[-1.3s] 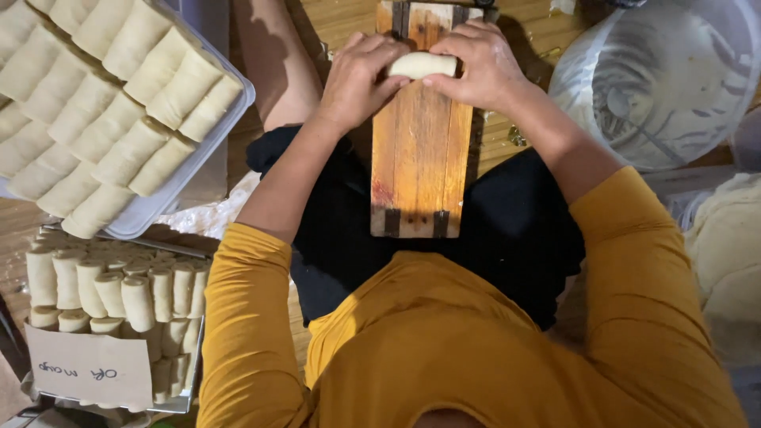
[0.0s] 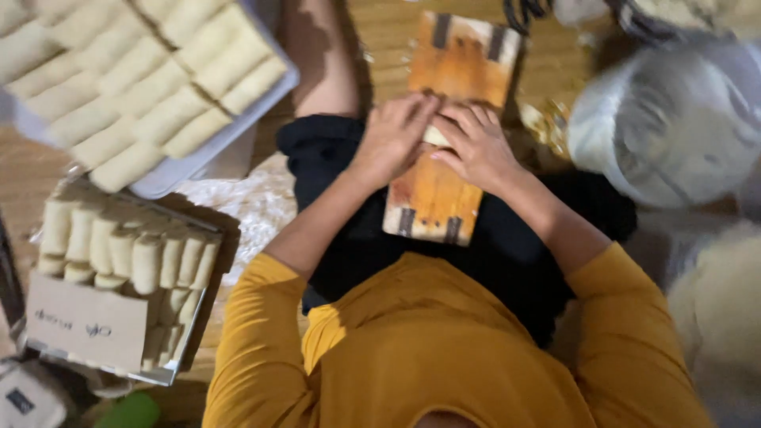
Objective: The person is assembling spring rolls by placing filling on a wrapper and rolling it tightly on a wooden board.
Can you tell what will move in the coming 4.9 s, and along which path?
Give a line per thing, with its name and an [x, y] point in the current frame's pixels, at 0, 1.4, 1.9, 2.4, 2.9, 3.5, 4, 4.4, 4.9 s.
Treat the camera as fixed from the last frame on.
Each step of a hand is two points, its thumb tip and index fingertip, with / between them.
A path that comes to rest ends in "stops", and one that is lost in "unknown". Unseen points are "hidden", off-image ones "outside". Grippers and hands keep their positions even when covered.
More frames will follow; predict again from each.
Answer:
rolled spring roll: [436, 134] [10, 59] [13, 70] stops
thin round spring roll wrapper: hidden outside outside outside outside outside outside outside [546, 59]
left hand: [433, 149]/[433, 99] outside outside outside outside outside outside outside [612, 26]/[577, 70]
right hand: [430, 155]/[430, 117] outside outside outside outside outside outside outside [670, 49]/[682, 31]

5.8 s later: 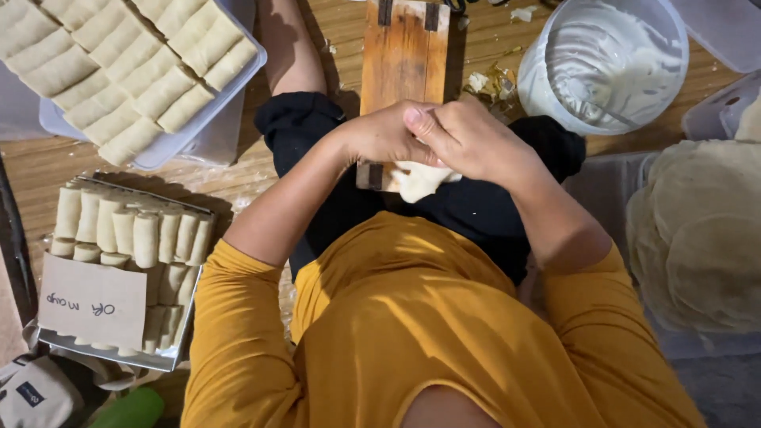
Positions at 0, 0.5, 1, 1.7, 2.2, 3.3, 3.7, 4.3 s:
thin round spring roll wrapper: [422, 177] [397, 138] [404, 132] [427, 13] [407, 85] stops
left hand: [441, 169]/[459, 131] [380, 112]/[395, 107] [376, 125]/[375, 115] [381, 24]/outside [381, 128]/[391, 103] [392, 112]/[385, 77] [394, 106]/[388, 75] [389, 115]/[382, 88]
right hand: [418, 110]/[426, 146] [489, 86]/[424, 122] [447, 111]/[440, 107] [460, 27]/[457, 16] [438, 121]/[431, 111] outside outside outside

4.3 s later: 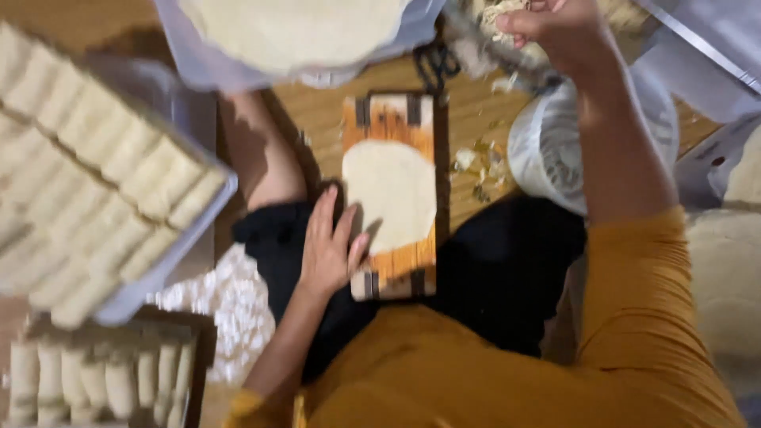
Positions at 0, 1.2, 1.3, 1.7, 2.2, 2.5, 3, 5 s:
portion of shredded filling: [502, 20] [374, 216] [373, 216] [382, 215] stops
left hand: [365, 234]/[353, 206] [357, 221]/[353, 225] [356, 222]/[353, 222] [365, 225]/[367, 218] [356, 216]/[352, 211] [353, 216]/[349, 211] [346, 220]/[344, 220] [352, 197]/[349, 180]
right hand: [501, 31]/[510, 26] [382, 220]/[382, 219] [385, 221]/[379, 218] [390, 213]/[382, 211] [497, 9]/outside [496, 18]/[494, 11] [467, 89]/[458, 87] [502, 10]/[506, 10]

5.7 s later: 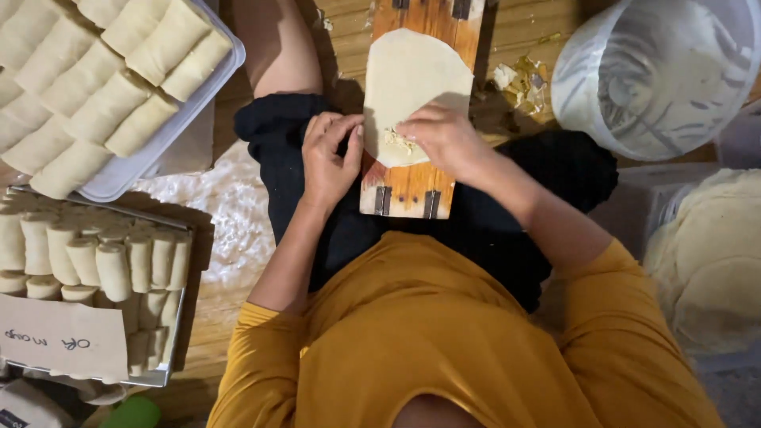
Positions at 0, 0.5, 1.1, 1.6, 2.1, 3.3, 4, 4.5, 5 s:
metal spoon coated in mayonnaise: hidden hidden [638, 94] [625, 120] [614, 140] [418, 141] [417, 138] [420, 141] [611, 116]
left hand: [359, 125]/[364, 116] [395, 161]/[391, 159] [408, 145]/[393, 140] [458, 166]/[456, 164] [434, 165]/[428, 164] [391, 177]/[390, 164] [389, 172]/[389, 170] [398, 176]/[398, 173] [402, 159]/[397, 164]
right hand: [409, 134]/[402, 137] [428, 127]/[421, 117] [648, 72]/[652, 77] [650, 116]/[653, 118] [613, 163]/[619, 161] [450, 158]/[452, 156] [446, 161]/[450, 163] [439, 166]/[441, 168] [626, 121]/[623, 116]

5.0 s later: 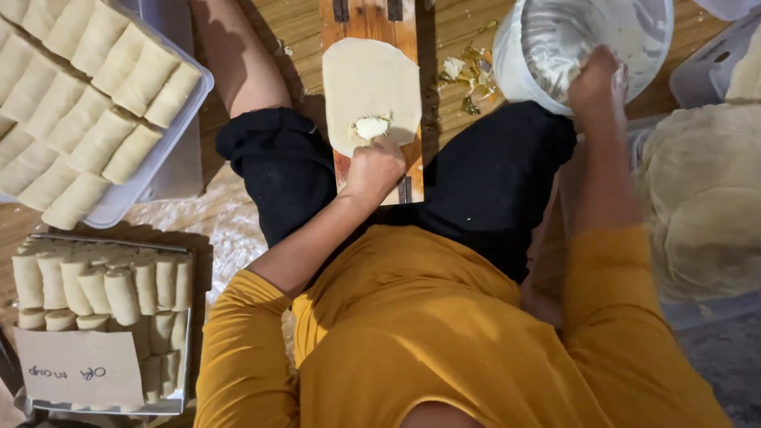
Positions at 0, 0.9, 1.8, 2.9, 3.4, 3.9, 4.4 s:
thin round spring roll wrapper: [371, 94] [373, 84] [374, 79] [368, 80] [351, 69] [363, 78] [373, 82]
left hand: [381, 147]/[377, 152] [359, 144]/[354, 138] [336, 104]/[332, 83] [392, 138]/[393, 127] [386, 99]/[377, 67] [369, 85]/[368, 80] [362, 90]/[363, 83]
right hand: [593, 74]/[589, 69] [392, 132]/[398, 128] [400, 108]/[406, 107] [410, 177]/[422, 148] [378, 182]/[401, 148] [400, 174]/[417, 142] [425, 149]/[424, 131]

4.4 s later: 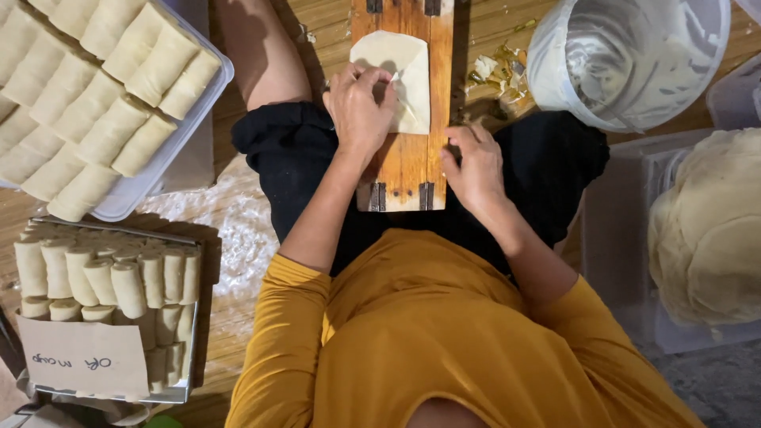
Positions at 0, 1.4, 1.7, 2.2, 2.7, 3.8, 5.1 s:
thin round spring roll wrapper: [396, 81] [366, 82] [358, 80] [366, 87] [368, 85] [380, 83] [389, 82]
left hand: [387, 88]/[388, 82] [339, 124]/[337, 127] [335, 120]/[331, 122] [371, 135]/[365, 125] [374, 134]/[368, 122] [383, 138]/[376, 114] [382, 140]/[380, 120]
right hand: [447, 153]/[448, 134] [350, 126]/[352, 129] [354, 123]/[350, 123] [361, 67]/[363, 35] [371, 69]/[368, 45] [385, 66]/[387, 62] [404, 138]/[408, 119]

